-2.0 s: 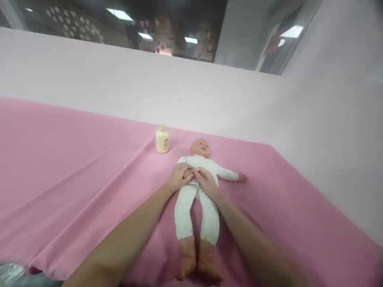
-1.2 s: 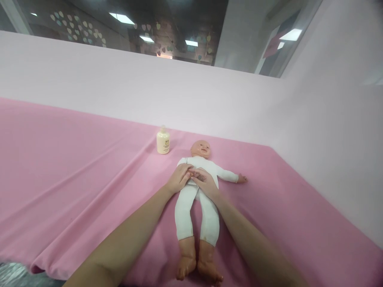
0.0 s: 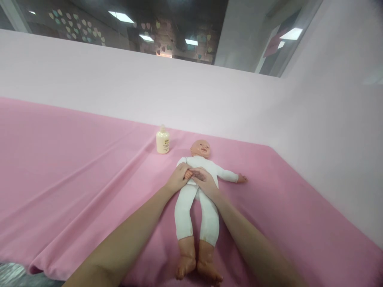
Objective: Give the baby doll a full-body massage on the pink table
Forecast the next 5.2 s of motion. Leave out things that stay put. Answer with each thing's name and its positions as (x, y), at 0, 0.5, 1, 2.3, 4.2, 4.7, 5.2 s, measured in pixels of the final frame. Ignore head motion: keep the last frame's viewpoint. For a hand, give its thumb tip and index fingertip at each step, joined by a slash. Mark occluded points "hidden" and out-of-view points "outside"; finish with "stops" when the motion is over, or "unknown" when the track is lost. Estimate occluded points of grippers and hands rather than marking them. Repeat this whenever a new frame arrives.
left hand: (191, 175)/(192, 172) (195, 177)/(191, 176) (188, 170)/(190, 170) (156, 160)/(159, 159) (205, 236)/(215, 223) (212, 258)/(214, 226) (209, 253)/(215, 226)
right hand: (192, 176)/(189, 170) (193, 176)/(189, 173) (194, 174)/(190, 171) (201, 205)/(196, 185) unknown

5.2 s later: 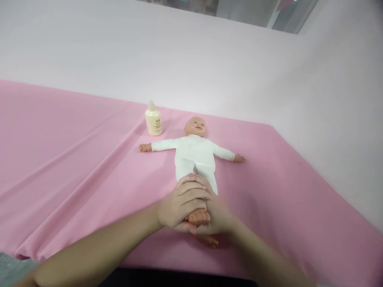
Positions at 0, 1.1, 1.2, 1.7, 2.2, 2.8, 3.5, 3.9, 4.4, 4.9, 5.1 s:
left hand: (202, 238)/(209, 210) (200, 230)/(213, 208) (202, 232)/(212, 208) (208, 240)/(209, 209) (206, 237)/(210, 209) (206, 231)/(209, 207) (207, 224)/(208, 204) (207, 223)/(208, 203) (207, 223)/(207, 204) (207, 219)/(208, 203) (207, 219)/(208, 203)
right hand: (183, 230)/(176, 202) (201, 229)/(183, 201) (201, 228)/(184, 204) (202, 230)/(182, 208) (199, 229)/(178, 209) (198, 223)/(183, 204) (201, 214)/(187, 201) (201, 212)/(187, 197) (199, 212)/(187, 198) (199, 209)/(189, 194) (199, 208)/(189, 195)

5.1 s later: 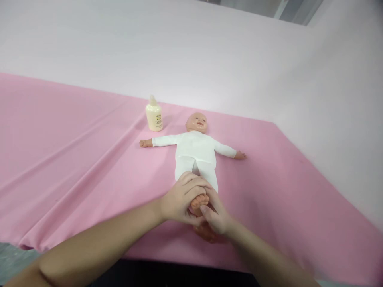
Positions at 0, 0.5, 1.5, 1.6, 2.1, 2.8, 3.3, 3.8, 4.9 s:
left hand: (207, 215)/(208, 199) (208, 215)/(209, 198) (206, 224)/(208, 199) (206, 225)/(209, 199) (204, 225)/(209, 199) (204, 223)/(207, 199) (203, 230)/(211, 199) (202, 223)/(210, 201) (194, 214)/(209, 202)
right hand: (200, 204)/(189, 190) (199, 203)/(189, 190) (190, 213)/(187, 197) (190, 215)/(187, 199) (193, 216)/(185, 202) (195, 210)/(184, 197) (205, 203)/(183, 197) (206, 203)/(186, 197) (178, 230)/(177, 202)

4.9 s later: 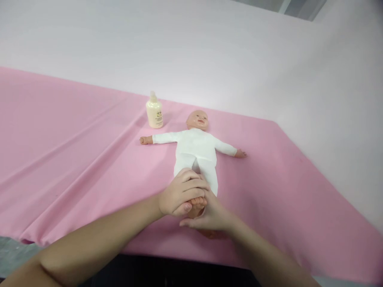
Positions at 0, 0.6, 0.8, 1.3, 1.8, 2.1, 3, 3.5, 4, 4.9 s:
left hand: (194, 210)/(209, 199) (194, 210)/(209, 200) (193, 212)/(211, 198) (197, 219)/(211, 199) (207, 222)/(210, 195) (207, 208)/(211, 193) (208, 211)/(213, 193) (204, 217)/(206, 180) (205, 214)/(207, 182) (204, 212)/(207, 181)
right hand: (178, 226)/(177, 199) (177, 223)/(176, 197) (177, 231)/(175, 201) (204, 208)/(182, 197) (207, 190)/(189, 182) (209, 187)/(191, 184) (205, 187)/(190, 191) (199, 212)/(188, 193) (193, 213)/(189, 191) (196, 211)/(194, 189)

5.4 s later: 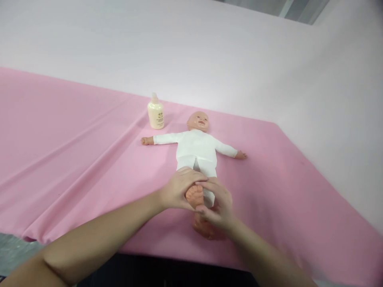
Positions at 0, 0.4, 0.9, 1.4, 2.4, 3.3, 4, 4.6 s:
left hand: (205, 211)/(206, 181) (203, 208)/(201, 182) (201, 202)/(198, 177) (203, 197)/(198, 178) (201, 196)/(199, 184) (192, 214)/(189, 213) (195, 218)/(187, 218) (199, 222)/(187, 219)
right hand: (197, 207)/(198, 187) (199, 203)/(203, 187) (201, 202)/(203, 191) (201, 199)/(201, 190) (206, 191)/(200, 187) (209, 174)/(205, 174) (204, 176)/(199, 177) (205, 176)/(200, 177)

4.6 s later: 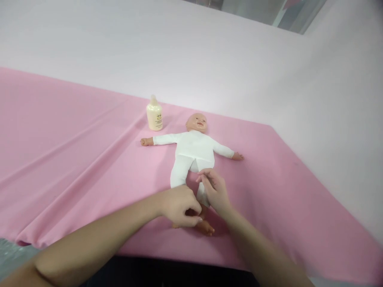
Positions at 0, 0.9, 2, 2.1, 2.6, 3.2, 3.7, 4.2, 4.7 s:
left hand: (198, 222)/(186, 219) (200, 235)/(215, 221) (198, 188)/(204, 179) (195, 183)/(201, 175) (191, 179)/(199, 171) (194, 185)/(199, 175) (193, 183)/(198, 177) (193, 177)/(199, 180) (203, 197)/(199, 183)
right hand: (203, 176)/(199, 178) (202, 176)/(198, 177) (213, 186)/(203, 174) (206, 190)/(202, 172) (196, 187)/(199, 170) (193, 188)/(199, 171) (190, 190)/(198, 173) (189, 190)/(196, 172) (194, 192)/(194, 172)

